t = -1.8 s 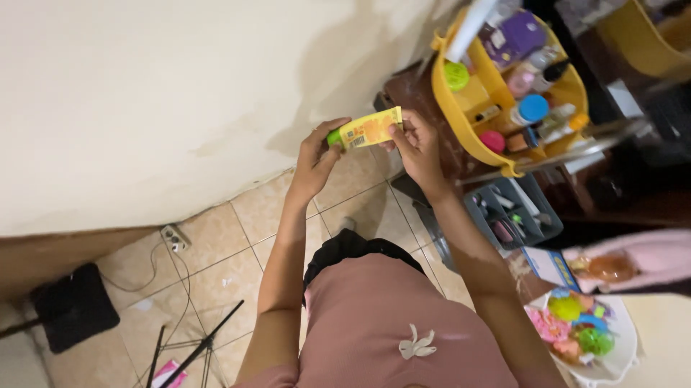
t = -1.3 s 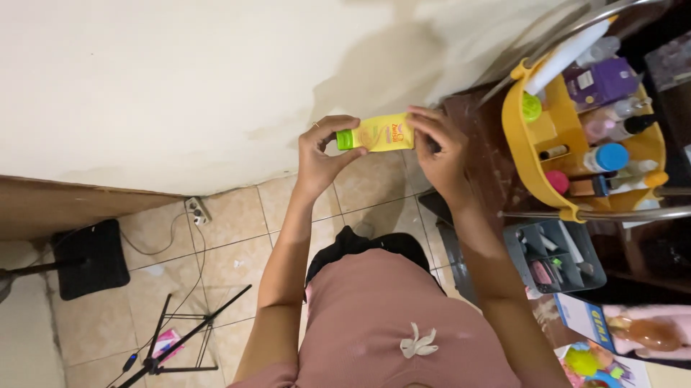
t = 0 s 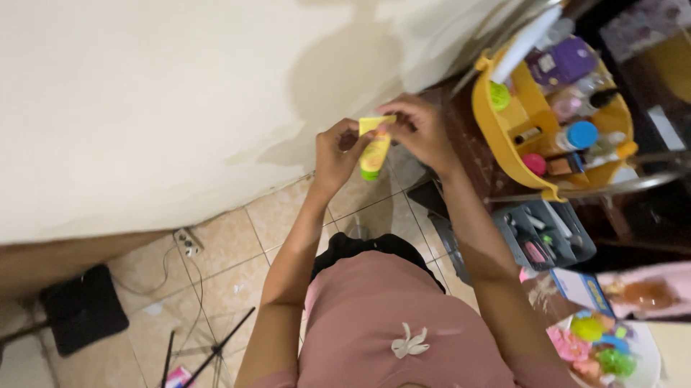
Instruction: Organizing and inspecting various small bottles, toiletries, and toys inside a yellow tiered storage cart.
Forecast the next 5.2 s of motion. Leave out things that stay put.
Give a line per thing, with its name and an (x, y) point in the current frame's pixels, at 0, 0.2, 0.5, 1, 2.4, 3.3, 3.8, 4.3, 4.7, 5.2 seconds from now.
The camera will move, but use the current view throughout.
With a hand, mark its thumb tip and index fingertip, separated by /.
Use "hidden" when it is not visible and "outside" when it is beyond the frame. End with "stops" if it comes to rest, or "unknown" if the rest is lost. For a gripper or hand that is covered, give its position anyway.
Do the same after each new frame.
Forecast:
yellow tube with green cap: (374, 147) (398, 155) (484, 169) (583, 207) hidden hidden (614, 267) stops
white baby bottle with orange cap: (525, 43) (525, 43) (525, 43) (525, 43) (525, 43) (525, 43) (573, 136) (592, 156) (612, 174) (515, 142)
left hand: (370, 133)/(369, 129) (403, 142)/(400, 137) (496, 164)/(496, 154) (587, 195)/(602, 185) (556, 229)/(558, 226) (636, 182)/(674, 167) (589, 201)/(616, 183) (601, 193)/(628, 180) (602, 190)/(631, 163) (500, 168)/(504, 139)
right hand: (386, 117)/(383, 106) (413, 133)/(416, 129) (522, 168)/(520, 157) (629, 222)/(633, 208) (596, 234)/(598, 240) (664, 180)/(667, 179) (573, 155)/(596, 157) (597, 163)/(624, 164) (600, 183)/(612, 177) (540, 152)/(551, 133)

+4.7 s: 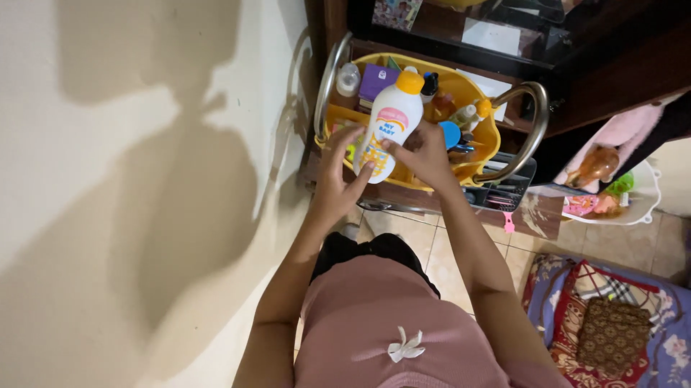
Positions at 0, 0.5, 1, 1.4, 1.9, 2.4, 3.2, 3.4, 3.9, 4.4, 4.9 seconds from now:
white baby bottle with orange cap: (390, 127) (304, 165) (206, 269) (155, 350) outside (161, 379) (311, 154) (323, 145) (331, 163) (350, 173) (371, 171)
left hand: (369, 160)/(360, 131) (297, 200)/(284, 176) (209, 314)/(188, 293) outside outside outside/(149, 386) (285, 236)/(264, 211) (300, 218)/(284, 191) (306, 204)/(299, 179) (296, 211)/(297, 188) (277, 223)/(277, 203)
right hand: (384, 143)/(391, 129) (320, 161)/(316, 141) (200, 250)/(195, 230) (163, 322)/(157, 309) outside/(93, 384) outside/(89, 384) (295, 164)/(296, 131) (315, 151)/(317, 123) (324, 172)/(326, 144) (351, 191)/(347, 156) (322, 202)/(303, 190)

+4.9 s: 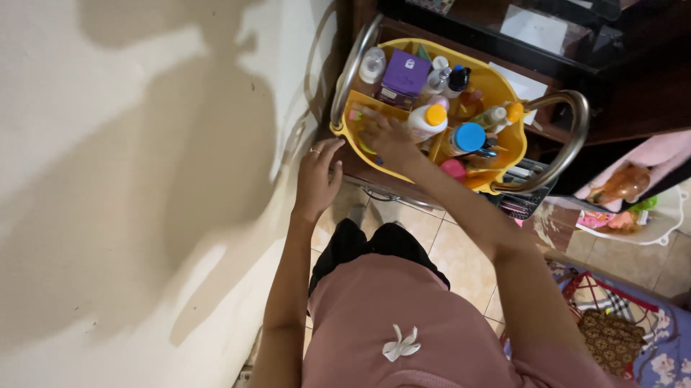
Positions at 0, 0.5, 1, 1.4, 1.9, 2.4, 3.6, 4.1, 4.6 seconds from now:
round lilac and lime-green jar: (369, 143) (373, 144) (373, 138) (382, 138) (410, 148) (413, 141) (416, 171) (413, 167) (391, 168)
left hand: (337, 162)/(341, 140) (337, 165)/(341, 145) (345, 163)/(350, 143) (353, 156)/(358, 130) (410, 155)/(407, 127) (415, 131)/(406, 119) (414, 154)/(413, 146) (406, 150)/(410, 143) (380, 145)/(380, 146)
right hand: (377, 150)/(359, 135) (384, 153)/(361, 132) (390, 148)/(364, 121) (389, 160)/(380, 117) (434, 149)/(421, 137) (461, 147)/(461, 134) (439, 168)/(437, 165) (439, 170)/(439, 166) (398, 163)/(396, 156)

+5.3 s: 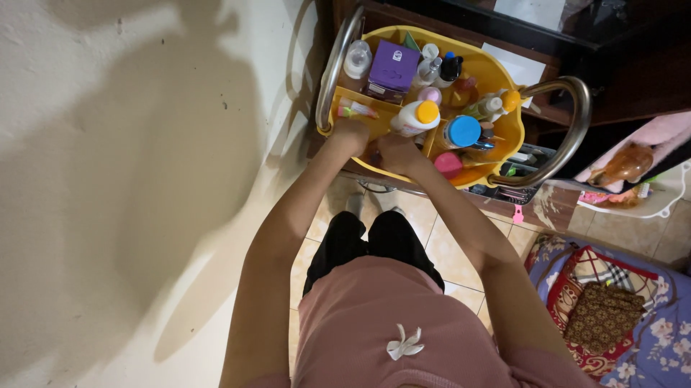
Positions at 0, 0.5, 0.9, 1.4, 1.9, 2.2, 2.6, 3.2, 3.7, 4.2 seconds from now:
round lilac and lime-green jar: (375, 156) (375, 153) (385, 146) (398, 137) stops
small white tube with orange tip: (358, 108) (358, 108) (358, 108) (358, 108) (350, 109) (346, 113) (356, 187) (246, 242) (137, 322) (120, 353)
left hand: (356, 144)/(358, 141) (359, 135)/(358, 135) (343, 153)/(352, 139) (334, 177)/(334, 155) (335, 174)/(336, 153) (330, 173)/(331, 151) (338, 180)/(338, 151) (240, 252)/(229, 255) (160, 306)/(114, 304) (160, 330)/(102, 316)
right hand: (376, 160)/(375, 156) (376, 157)/(371, 151) (370, 142)/(362, 134) (366, 119)/(364, 113) (361, 123)/(354, 103) (366, 129)/(362, 111) (370, 187)/(362, 167) (285, 220)/(273, 204) (189, 309)/(182, 296) (140, 338)/(117, 335)

